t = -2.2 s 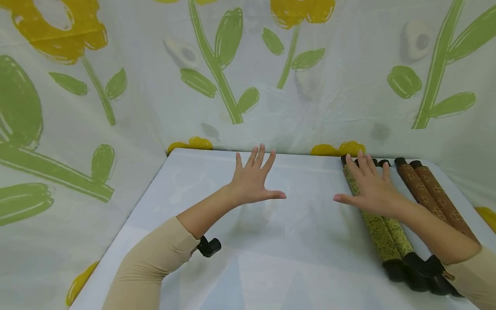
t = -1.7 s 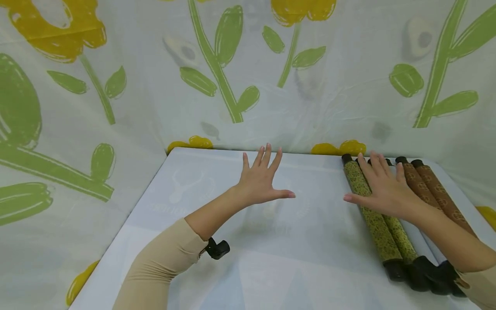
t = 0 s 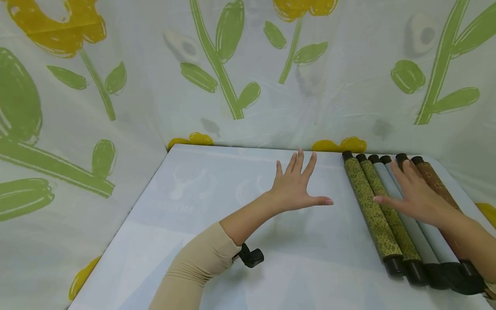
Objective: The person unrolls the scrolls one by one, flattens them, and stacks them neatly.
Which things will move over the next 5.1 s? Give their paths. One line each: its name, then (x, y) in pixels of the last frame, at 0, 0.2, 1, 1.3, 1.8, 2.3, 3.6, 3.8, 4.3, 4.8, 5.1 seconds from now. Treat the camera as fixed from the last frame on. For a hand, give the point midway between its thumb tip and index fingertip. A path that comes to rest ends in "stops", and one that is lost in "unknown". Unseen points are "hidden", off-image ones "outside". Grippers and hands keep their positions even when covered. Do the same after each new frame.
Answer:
green patterned scroll: (383, 212) (383, 212) (383, 212) (383, 212) (383, 212) (383, 212) (374, 209) (371, 210) (363, 217) (355, 215) (349, 212)
left hand: (323, 176) (324, 178) (337, 186) (340, 187) (354, 194) (369, 206) (378, 217) (373, 216) (369, 220) (361, 221) (354, 218)
right hand: (385, 179) (383, 182) (376, 197) (375, 202) (374, 201) (374, 202) (368, 207) (367, 207) (362, 210) (353, 209) (347, 207)

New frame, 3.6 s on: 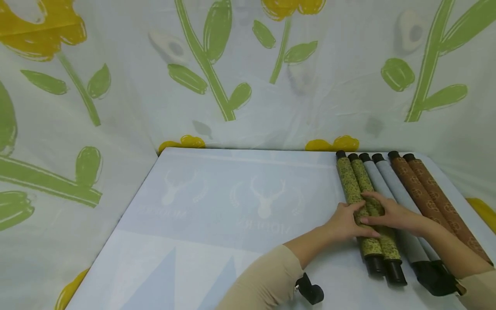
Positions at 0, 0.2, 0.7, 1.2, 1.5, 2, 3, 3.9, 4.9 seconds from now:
green patterned scroll: (367, 209) (364, 210) (356, 217) (349, 215) (343, 213) (329, 209) (299, 204) (272, 206) (264, 208)
left hand: (371, 217) (367, 215) (363, 220) (355, 221) (348, 218) (335, 216) (302, 211) (273, 213) (268, 215)
right hand: (362, 206) (361, 206) (356, 209) (347, 209) (341, 207) (327, 205) (294, 201) (267, 204) (260, 204)

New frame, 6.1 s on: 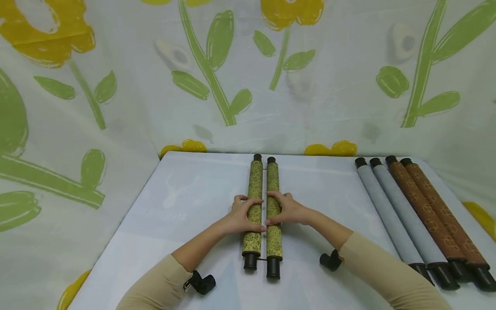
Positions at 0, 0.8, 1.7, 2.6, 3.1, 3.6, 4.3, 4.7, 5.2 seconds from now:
left hand: (263, 215) (257, 214) (254, 212) (253, 213) (245, 211) (250, 215) (239, 213) stops
right hand: (264, 207) (264, 206) (266, 204) (267, 204) (276, 203) (274, 204) (283, 202) stops

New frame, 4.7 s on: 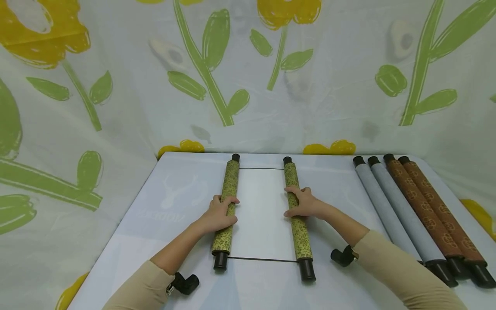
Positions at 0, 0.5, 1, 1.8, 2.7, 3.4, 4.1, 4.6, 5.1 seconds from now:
left hand: (236, 211) (235, 213) (227, 211) (220, 211) (209, 208) (203, 207) (199, 206) (199, 209) (191, 207)
right hand: (284, 202) (283, 203) (292, 203) (297, 204) (309, 205) (314, 206) (320, 206) (319, 209) (324, 207)

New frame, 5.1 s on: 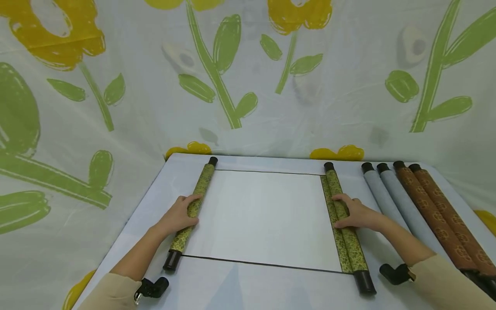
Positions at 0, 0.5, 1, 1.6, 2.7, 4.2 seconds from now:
green patterned scroll: (268, 215) (267, 215) (264, 215) (261, 215) (257, 214) (255, 214)
left hand: (197, 208) (196, 209) (194, 212) (186, 209) (179, 208) (198, 191)
right hand: (331, 213) (331, 212) (331, 213) (333, 213) (330, 210) (334, 197)

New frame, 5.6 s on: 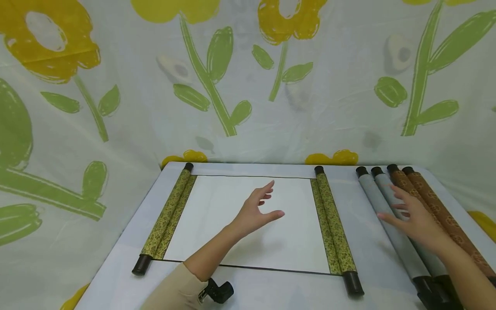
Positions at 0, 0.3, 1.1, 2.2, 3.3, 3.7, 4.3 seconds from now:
light gray scroll: (405, 227) (405, 227) (405, 227) (405, 227) (392, 225) (388, 229) (382, 230)
left hand: (278, 197) (298, 199) (352, 212) (403, 252) unknown
right hand: (385, 199) (397, 199) (417, 205) (409, 226) (396, 228) (395, 233) (390, 236)

